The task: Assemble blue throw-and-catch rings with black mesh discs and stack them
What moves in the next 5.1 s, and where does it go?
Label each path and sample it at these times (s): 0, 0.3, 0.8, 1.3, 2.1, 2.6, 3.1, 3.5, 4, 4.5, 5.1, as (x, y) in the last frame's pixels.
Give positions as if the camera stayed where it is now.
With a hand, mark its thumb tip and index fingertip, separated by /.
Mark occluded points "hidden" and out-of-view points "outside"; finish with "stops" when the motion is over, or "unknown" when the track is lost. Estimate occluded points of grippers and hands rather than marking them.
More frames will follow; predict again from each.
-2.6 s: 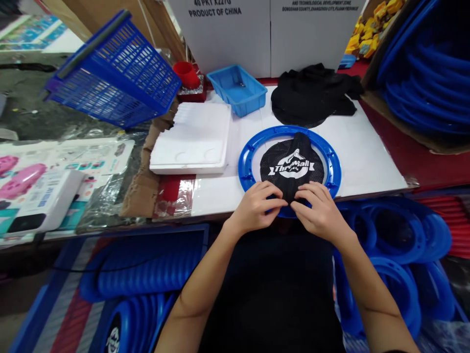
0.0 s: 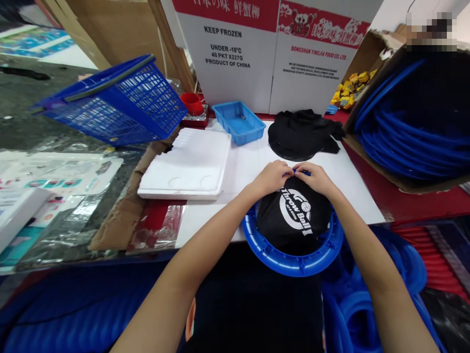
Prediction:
blue plastic ring: (293, 223) (293, 223) (292, 222) (292, 222) (286, 199) (285, 230) (288, 229) (289, 230) (289, 227) stops
black mesh disc with white logo: (294, 214) (295, 215) (293, 213) (294, 214) (289, 193) (286, 222) (288, 223) (289, 221) (288, 218) stops
left hand: (289, 175)/(294, 177) (289, 175)/(294, 177) (288, 176)/(293, 177) (288, 176)/(292, 177) (262, 169)/(263, 165) (285, 179)/(279, 178) (290, 191)/(290, 187) (289, 181)/(290, 180) (284, 176)/(285, 178) stops
right hand: (296, 173)/(294, 175) (295, 173)/(294, 175) (295, 173)/(294, 175) (295, 174)/(295, 176) (322, 193)/(324, 195) (306, 194)/(297, 192) (293, 188)/(291, 191) (294, 181)/(291, 174) (290, 177)/(288, 176) stops

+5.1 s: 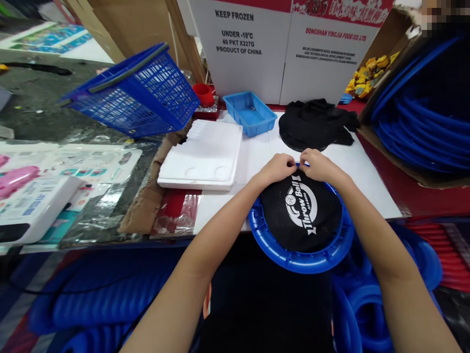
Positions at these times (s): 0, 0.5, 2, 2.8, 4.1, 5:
blue plastic ring: (300, 218) (311, 205) (306, 213) (306, 214) (306, 212) (303, 211)
black mesh disc with white logo: (301, 209) (313, 198) (307, 204) stops
left hand: (295, 167)/(297, 170) (301, 189)/(299, 170) (289, 166)/(292, 163) (288, 166)/(291, 168) (290, 166)/(293, 167) (296, 163)/(299, 164)
right hand: (301, 167)/(302, 169) (316, 172)/(310, 166) (314, 165)/(311, 168) (313, 165)/(312, 171) (306, 163)/(303, 167) (306, 164)/(303, 166)

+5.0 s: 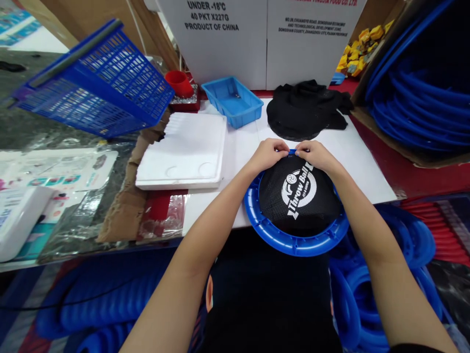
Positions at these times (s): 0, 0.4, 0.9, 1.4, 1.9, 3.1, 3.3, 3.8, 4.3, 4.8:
blue plastic ring: (297, 202) (295, 202) (296, 201) (292, 203) (289, 210) (289, 203) (290, 205) (303, 227) stops
black mesh disc with white logo: (300, 193) (298, 192) (298, 193) (293, 194) (289, 200) (282, 196) (286, 198) (296, 219) stops
left hand: (286, 153)/(289, 153) (284, 152)/(289, 156) (284, 154)/(292, 157) (288, 157)/(284, 160) (290, 164)/(298, 162) (288, 168)/(287, 162) (290, 176)/(288, 165) (286, 185)/(278, 180) (283, 175)/(278, 174) (282, 180)/(279, 179)
right hand: (296, 153)/(294, 155) (296, 153)/(293, 155) (295, 152)/(293, 155) (310, 155)/(308, 158) (306, 162)/(307, 166) (314, 175)/(303, 166) (314, 170)/(304, 170) (312, 179)/(315, 178) (314, 172)/(314, 172) (314, 171)/(314, 173)

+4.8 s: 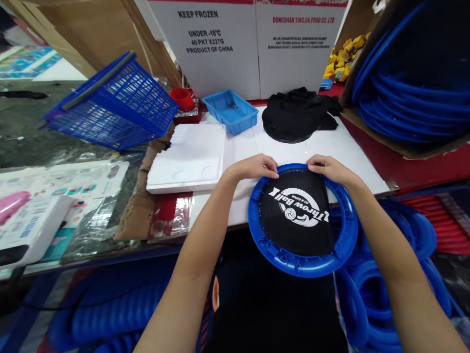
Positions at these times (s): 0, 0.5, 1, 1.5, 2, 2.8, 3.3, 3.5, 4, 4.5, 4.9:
right hand: (308, 168)/(308, 170) (308, 169)/(309, 172) (297, 170)/(295, 173) (296, 168)/(297, 168) (292, 167)/(291, 172) (286, 169)/(287, 169) (291, 170)/(292, 173) (290, 170)/(290, 174) (283, 172)/(284, 173) stops

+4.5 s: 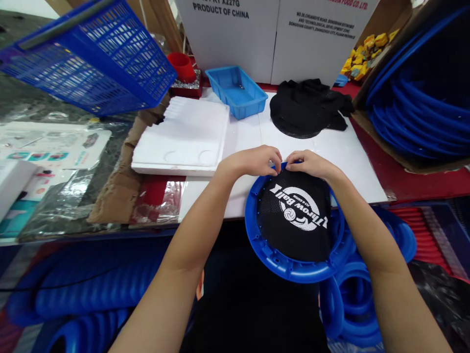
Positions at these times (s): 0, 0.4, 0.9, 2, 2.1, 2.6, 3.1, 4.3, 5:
blue plastic ring: (298, 223) (299, 223) (293, 195) (291, 198) stops
black mesh disc with white logo: (295, 213) (296, 213) (292, 187) (289, 198) (291, 196) stops
left hand: (275, 173)/(279, 176) (283, 175)/(283, 174) (272, 161)/(264, 162) (289, 180)/(280, 170) (288, 180)/(280, 170) (282, 161)/(281, 162) (279, 153)/(280, 154) (277, 165)/(273, 164) (271, 158)/(270, 159)
right hand: (286, 168)/(287, 170) (288, 166)/(287, 167) (326, 182)/(328, 184) (310, 179)/(313, 175) (312, 175)/(316, 173) (322, 163)/(323, 166) stops

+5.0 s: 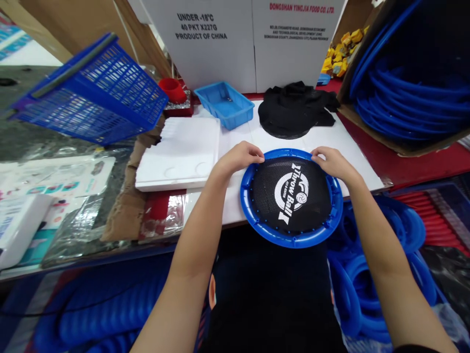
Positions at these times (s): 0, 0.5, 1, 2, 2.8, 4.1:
blue plastic ring: (291, 198) (291, 198) (291, 200) (289, 201) (303, 202) (289, 209)
black mesh disc with white logo: (291, 194) (290, 195) (291, 196) (288, 195) (292, 204) (288, 202)
left hand: (263, 161)/(263, 162) (264, 161)/(265, 162) (277, 162)/(278, 163) (274, 155)/(274, 156) (285, 169)/(285, 165) (280, 158)/(281, 157)
right hand: (311, 157)/(311, 160) (299, 167)/(295, 165) (305, 157)/(303, 159) (303, 157)/(305, 160) (295, 170)/(291, 166) (293, 158)/(292, 161)

